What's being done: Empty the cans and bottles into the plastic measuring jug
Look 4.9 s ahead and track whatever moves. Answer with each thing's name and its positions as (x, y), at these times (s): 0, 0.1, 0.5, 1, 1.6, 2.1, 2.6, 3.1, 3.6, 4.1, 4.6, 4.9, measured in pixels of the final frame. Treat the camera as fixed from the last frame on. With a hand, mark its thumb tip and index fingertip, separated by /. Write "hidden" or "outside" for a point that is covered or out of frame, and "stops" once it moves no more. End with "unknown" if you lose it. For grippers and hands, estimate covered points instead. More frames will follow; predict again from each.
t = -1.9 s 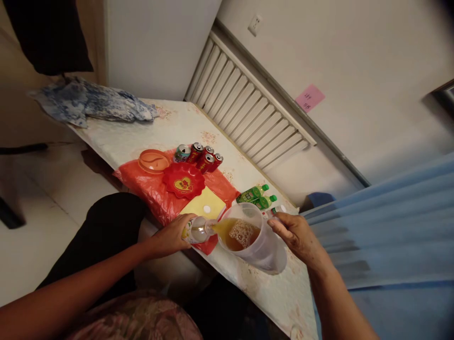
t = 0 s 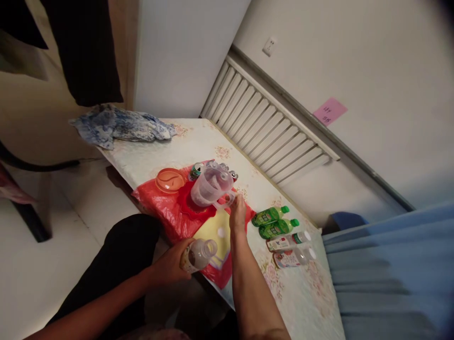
clear bottle with white and yellow label: (197, 256) (198, 255) (200, 259) (212, 261) (218, 275) (223, 278) (224, 278) (225, 276) (230, 270) (241, 266) (245, 261) (263, 272)
white bottle cap: (221, 232) (221, 232) (222, 232) (238, 257) (248, 278) (254, 283) (254, 277) (257, 277) (250, 254) (267, 247) (268, 244) (286, 262)
left hand: (185, 276)/(198, 242) (185, 276)/(199, 243) (189, 279)/(200, 245) (200, 282)/(210, 248) (205, 297)/(219, 263) (212, 302)/(223, 266) (215, 301)/(226, 266) (215, 298)/(226, 263) (223, 290)/(231, 257) (226, 291)/(234, 261) (230, 285)/(237, 259) (222, 254)/(224, 246)
right hand: (236, 197)/(229, 199) (231, 208)/(232, 205) (220, 235)/(221, 229) (241, 264)/(230, 245) (239, 287)/(238, 267) (250, 286)/(243, 272) (249, 278)/(253, 274) (249, 282)/(251, 261) (229, 293)/(234, 259) (247, 273)/(250, 255) (239, 276)/(245, 260) (256, 279)/(261, 272)

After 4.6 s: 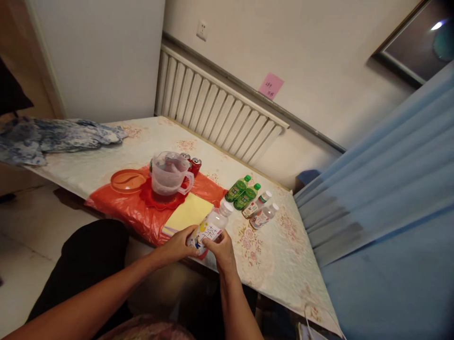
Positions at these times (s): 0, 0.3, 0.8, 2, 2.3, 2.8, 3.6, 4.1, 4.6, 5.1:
clear bottle with white and yellow label: (210, 229) (231, 233) (269, 236) (273, 225) (273, 225) (274, 225) (274, 225) (274, 226) (274, 226) (268, 225)
white bottle cap: (227, 208) (247, 218) (285, 230) (285, 218) (285, 218) (285, 218) (285, 218) (285, 218) stops
left hand: (198, 252)/(205, 231) (193, 232)/(196, 226) (188, 220)/(191, 216) (188, 221)/(190, 215) (188, 221)/(190, 215) (188, 221)/(190, 215) (189, 221)/(190, 215) (188, 221)/(190, 215) (188, 221)/(191, 216) (185, 220)/(191, 219)
right hand: (203, 240)/(210, 228) (223, 240)/(229, 234) (261, 240)/(267, 240) (261, 233)/(268, 234) (262, 233)/(268, 232) (262, 233)/(268, 233) (263, 233)/(268, 234) (262, 233)/(268, 233) (262, 234)/(269, 234) (255, 247)/(258, 247)

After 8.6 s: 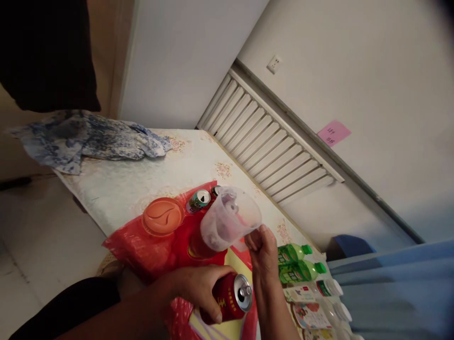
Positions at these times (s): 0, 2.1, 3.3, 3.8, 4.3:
clear plastic measuring jug: (229, 219) hidden (273, 276) stops
red drink can: (228, 298) (228, 241) (227, 243) (227, 243) hidden
left hand: (217, 328)/(240, 287) (225, 258)/(232, 231) stops

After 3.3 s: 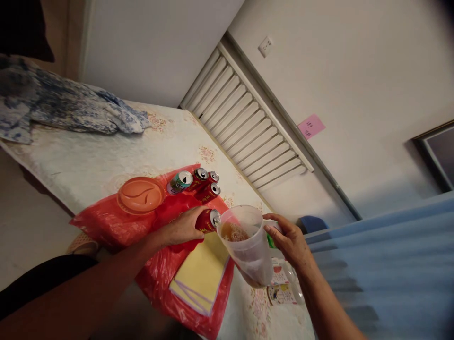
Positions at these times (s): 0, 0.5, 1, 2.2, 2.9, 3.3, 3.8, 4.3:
red drink can: (207, 221) (207, 221) hidden (206, 221) (206, 221) (206, 221) (205, 221) (201, 209)
right hand: (264, 226)/(262, 221) (265, 225)/(263, 221) (266, 225)/(264, 220) (265, 225)/(263, 220) (265, 224)/(263, 220) (264, 225)/(262, 219) (265, 226)/(263, 222) (280, 221)/(279, 234)

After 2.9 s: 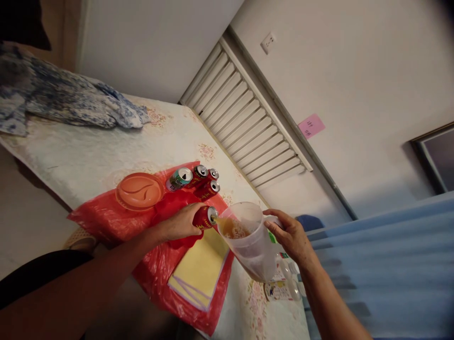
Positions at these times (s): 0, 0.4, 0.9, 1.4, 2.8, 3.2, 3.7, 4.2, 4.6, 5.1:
clear plastic measuring jug: (248, 241) (247, 240) (244, 241) (243, 238) (207, 199) stops
red drink can: (205, 218) (205, 218) (204, 218) (200, 206) (214, 255) (220, 249) (223, 254) (255, 276) (258, 290) (258, 259)
left hand: (199, 230)/(209, 211) (198, 230)/(209, 212) (199, 230)/(209, 210) (198, 217)/(202, 196) (204, 275)/(223, 247) (213, 266)/(228, 241) (215, 269)/(230, 245) (208, 260)/(208, 255) (198, 259)/(198, 260) (197, 259)/(197, 260)
right hand: (264, 222)/(262, 217) (264, 222)/(261, 217) (264, 224)/(262, 219) (279, 219)/(278, 231) (241, 245)/(237, 235) (212, 270)/(228, 247) (208, 265)/(223, 247) (246, 284)/(256, 271) (252, 298)/(262, 286) (253, 263)/(260, 254)

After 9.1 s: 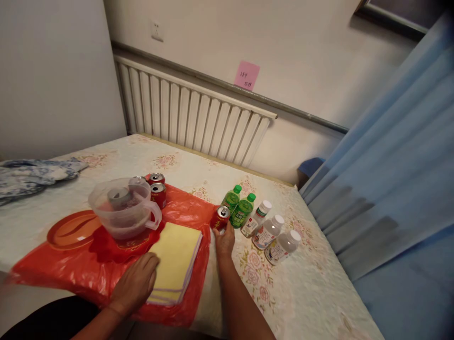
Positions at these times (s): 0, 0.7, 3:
red drink can: (221, 217) hidden (196, 218)

